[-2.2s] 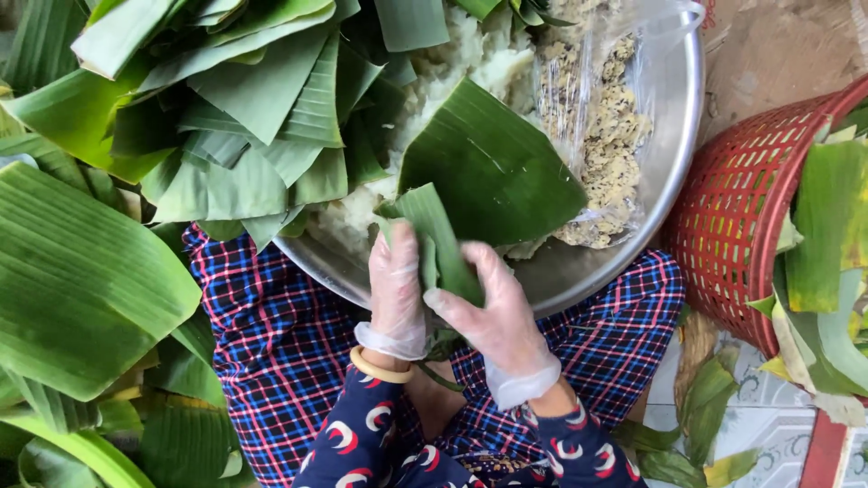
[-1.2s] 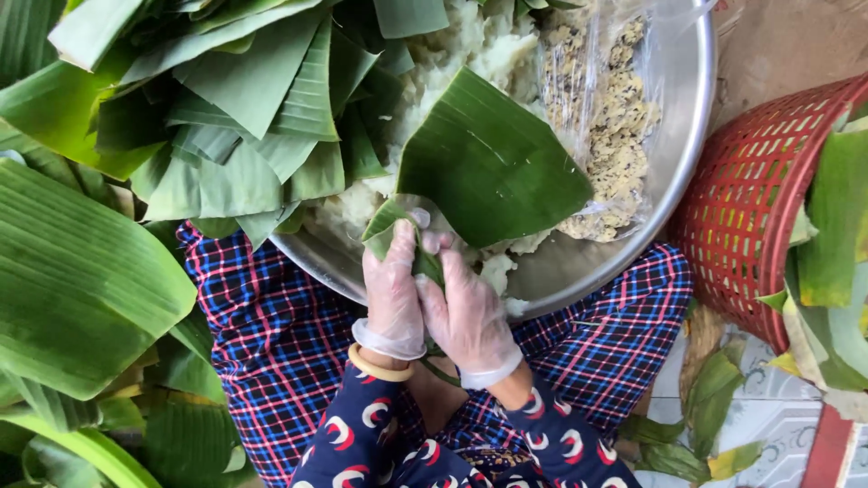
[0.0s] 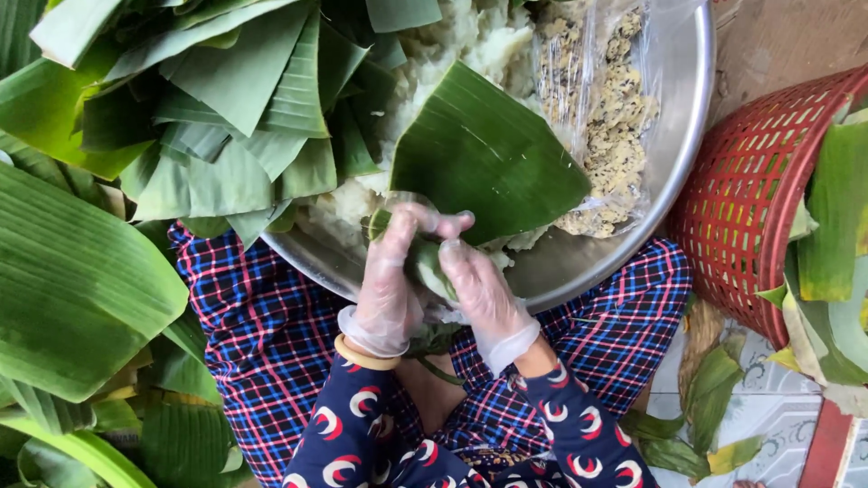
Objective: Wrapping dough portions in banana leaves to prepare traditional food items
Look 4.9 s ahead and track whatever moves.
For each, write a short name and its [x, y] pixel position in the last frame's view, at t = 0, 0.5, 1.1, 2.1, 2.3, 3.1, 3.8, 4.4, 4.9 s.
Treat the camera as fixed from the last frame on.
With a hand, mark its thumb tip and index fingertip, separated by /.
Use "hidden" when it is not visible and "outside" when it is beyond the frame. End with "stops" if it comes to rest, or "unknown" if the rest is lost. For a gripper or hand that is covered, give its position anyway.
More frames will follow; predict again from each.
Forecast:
left hand: [404, 210]/[436, 232] [385, 205]/[407, 239] [393, 205]/[406, 228] [399, 208]/[404, 232] [402, 209]/[404, 235] [406, 208]/[418, 230] [406, 212]/[411, 234] [406, 210]/[410, 236] [410, 209]/[412, 229]
right hand: [447, 252]/[420, 248] [417, 273]/[423, 241] [421, 265]/[421, 242] [419, 268]/[424, 245] [421, 270]/[422, 247] [439, 246]/[419, 229] [413, 277]/[424, 242] stops

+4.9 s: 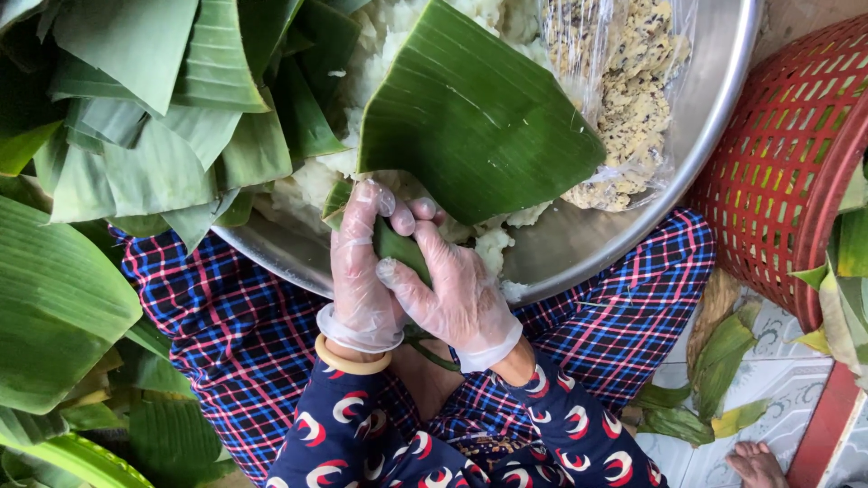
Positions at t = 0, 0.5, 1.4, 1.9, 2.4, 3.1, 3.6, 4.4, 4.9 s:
left hand: [385, 194]/[388, 218] [381, 191]/[389, 216] [382, 188]/[388, 217] [381, 190]/[387, 218] [382, 189]/[386, 215] [372, 192]/[385, 218] [375, 194]/[387, 222] [370, 191]/[386, 217] [366, 190]/[388, 219]
right hand: [393, 266]/[404, 231] [393, 265]/[404, 232] [394, 268]/[406, 234] [392, 269]/[406, 232] [395, 267]/[408, 234] [385, 268]/[407, 213] stops

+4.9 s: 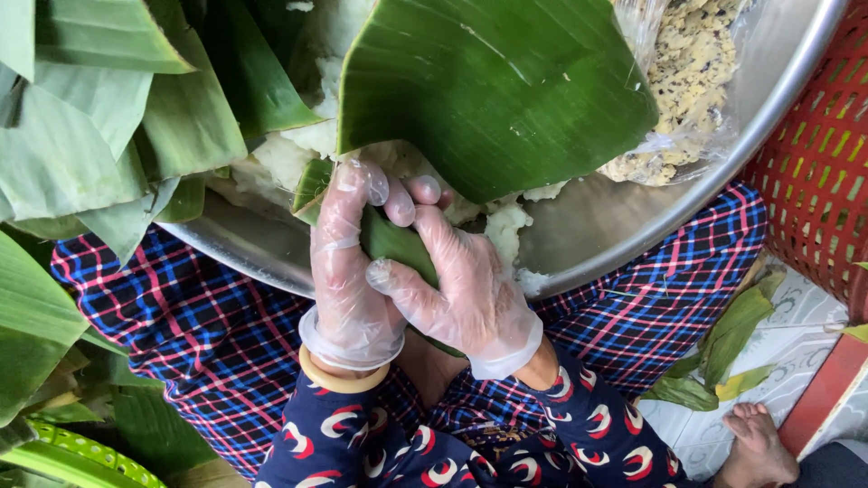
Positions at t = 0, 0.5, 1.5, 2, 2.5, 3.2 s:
left hand: [350, 180]/[381, 218] [353, 179]/[380, 214] [349, 174]/[396, 209] [350, 172]/[385, 228] [354, 173]/[416, 204] [388, 185]/[466, 195]
right hand: [379, 268]/[402, 200] [380, 265]/[403, 198] [392, 268]/[394, 196] [420, 258]/[404, 191] [415, 228]/[403, 198] [413, 252]/[407, 206]

